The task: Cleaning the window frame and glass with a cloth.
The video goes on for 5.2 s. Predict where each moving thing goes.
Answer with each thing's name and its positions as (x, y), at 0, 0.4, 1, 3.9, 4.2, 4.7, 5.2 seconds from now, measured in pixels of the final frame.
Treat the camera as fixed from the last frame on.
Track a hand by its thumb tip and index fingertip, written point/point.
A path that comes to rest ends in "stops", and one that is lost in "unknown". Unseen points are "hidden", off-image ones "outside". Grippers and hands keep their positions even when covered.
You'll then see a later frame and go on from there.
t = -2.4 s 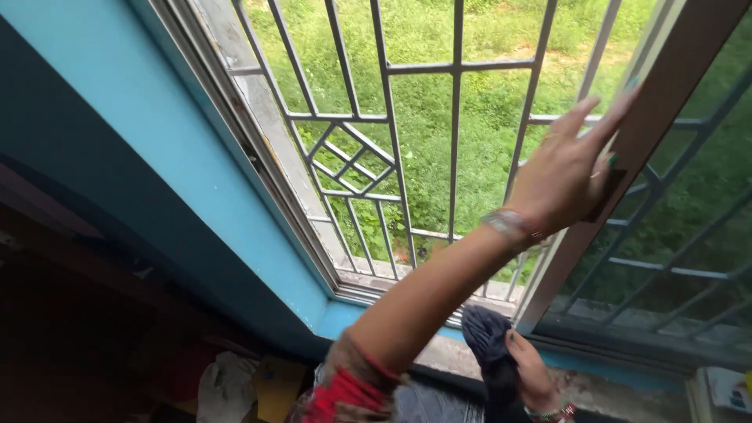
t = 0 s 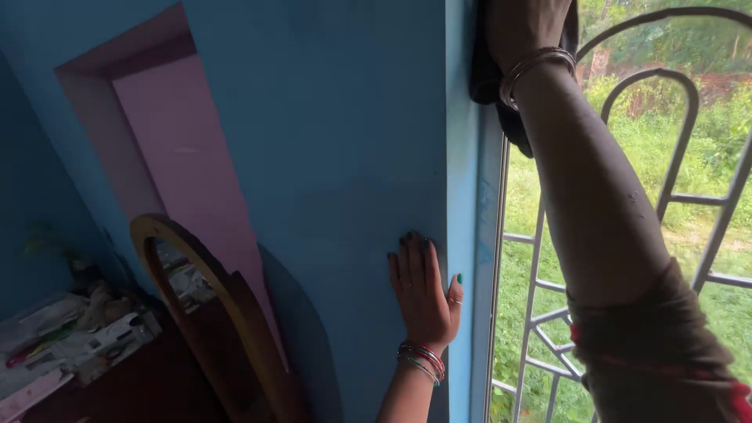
dark navy cloth: hidden (498, 186) (487, 405) outside (492, 388) outside (489, 318)
left hand: (455, 273)/(427, 239) (458, 270)/(428, 235) (456, 265)/(424, 238) (460, 273)/(442, 259) (457, 269)/(433, 249) (457, 273)/(422, 246) (456, 274)/(429, 242)

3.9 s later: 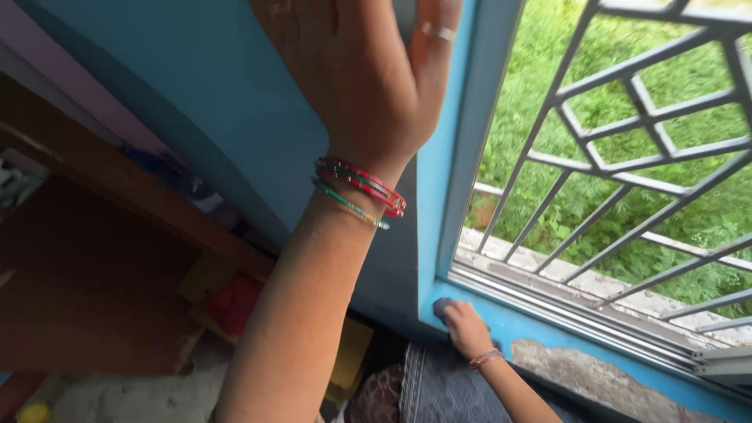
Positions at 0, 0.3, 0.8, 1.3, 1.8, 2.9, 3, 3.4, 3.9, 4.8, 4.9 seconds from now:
dark navy cloth: (443, 309) (472, 204) (452, 253) (484, 109) outside outside outside (495, 97) outside outside outside
left hand: outside outside outside outside (432, 2)/outside outside outside outside outside stops
right hand: (445, 326)/(440, 318) (459, 226)/(469, 207) (445, 258)/(461, 239) (476, 91)/(515, 60) outside outside outside (486, 88)/(511, 40) outside unknown

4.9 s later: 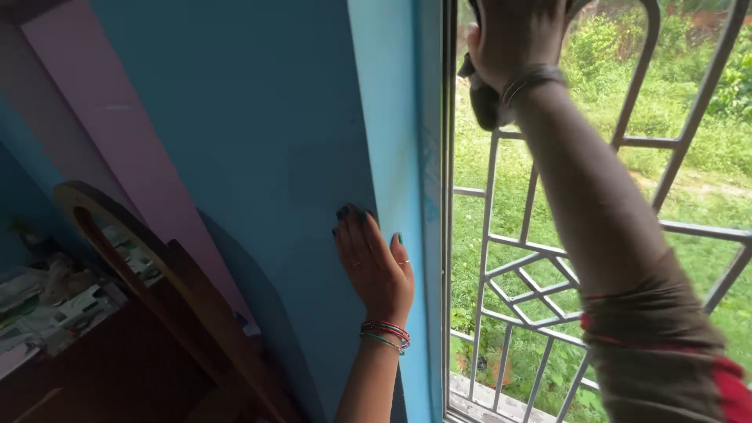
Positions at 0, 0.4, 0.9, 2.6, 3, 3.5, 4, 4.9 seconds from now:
dark navy cloth: (488, 65) (490, 131) (535, 26) outside outside (569, 106) (603, 212) (574, 152)
right hand: (473, 34)/outside (484, 147)/(483, 131) (487, 14)/outside outside outside unknown

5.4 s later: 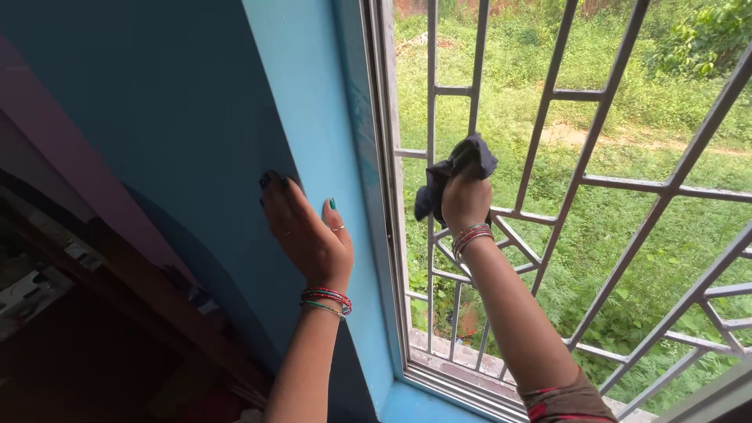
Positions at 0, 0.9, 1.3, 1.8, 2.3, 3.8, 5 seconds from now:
dark navy cloth: (456, 174) (504, 178) (447, 183) (439, 236) (496, 245) (441, 281) (496, 298)
right hand: (456, 171)/(462, 165) (497, 181)/(500, 175) (443, 204)/(445, 172) (443, 246)/(433, 239) (458, 251)/(467, 243) (426, 273)/(418, 268) (476, 299)/(491, 280)

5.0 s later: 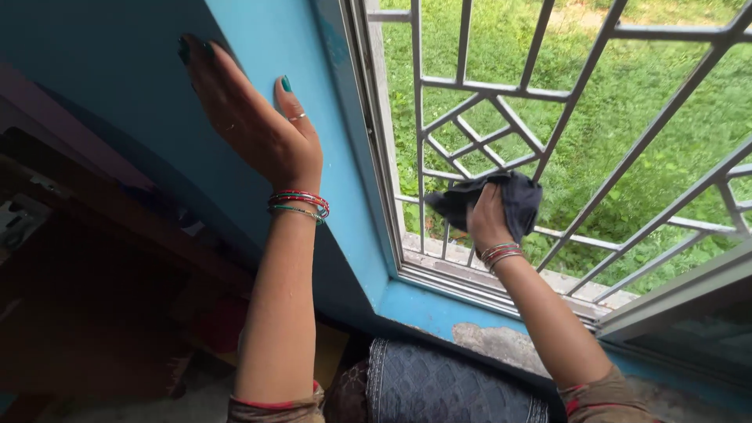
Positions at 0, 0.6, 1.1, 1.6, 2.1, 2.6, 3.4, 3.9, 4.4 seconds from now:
dark navy cloth: (491, 203) (486, 252) (464, 209) (467, 242) (469, 268) (432, 204) (448, 265) (416, 197) (420, 249)
left hand: (275, 85)/(217, 56) (271, 85)/(211, 56) (264, 101)/(207, 67) (279, 98)/(216, 65) (276, 90)/(207, 58) (281, 97)/(215, 63) (288, 82)/(211, 46) (294, 91)/(215, 54) (299, 83)/(221, 44)
right hand: (469, 206)/(486, 185) (498, 250)/(500, 236) (479, 202)/(485, 191) (473, 238)/(479, 231) (470, 263)/(477, 258) (448, 195)/(447, 186) (453, 260)/(453, 252) (412, 195)/(421, 181) (420, 242)/(417, 242)

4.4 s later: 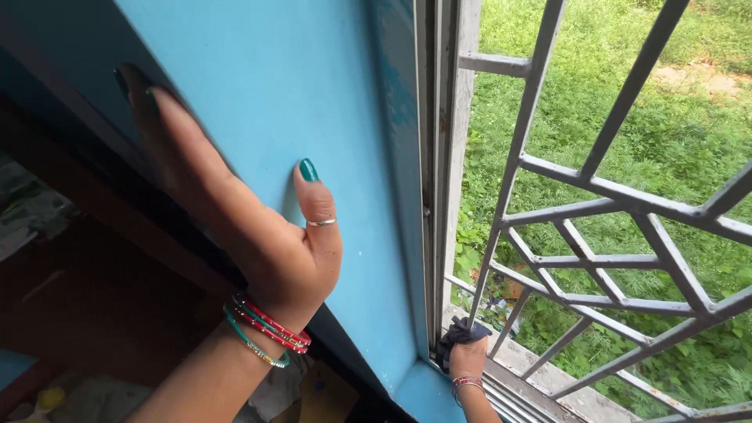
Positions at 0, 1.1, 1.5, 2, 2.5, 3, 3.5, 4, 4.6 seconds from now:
dark navy cloth: (459, 337) (613, 318) (598, 390) (609, 406) (629, 420) outside (697, 348) outside outside
left hand: (304, 176)/(171, 122) (272, 180)/(192, 138) (273, 176)/(195, 133) (276, 177)/(172, 108) (275, 175)/(170, 106) (278, 168)/(171, 102) (284, 179)/(196, 111) (290, 162)/(185, 97) (289, 164)/(216, 118)
right hand: (461, 329)/(457, 328) (596, 316)/(606, 298) (597, 386)/(605, 364) (602, 403)/(618, 375) outside/(634, 411) outside (680, 331)/(697, 320) outside outside

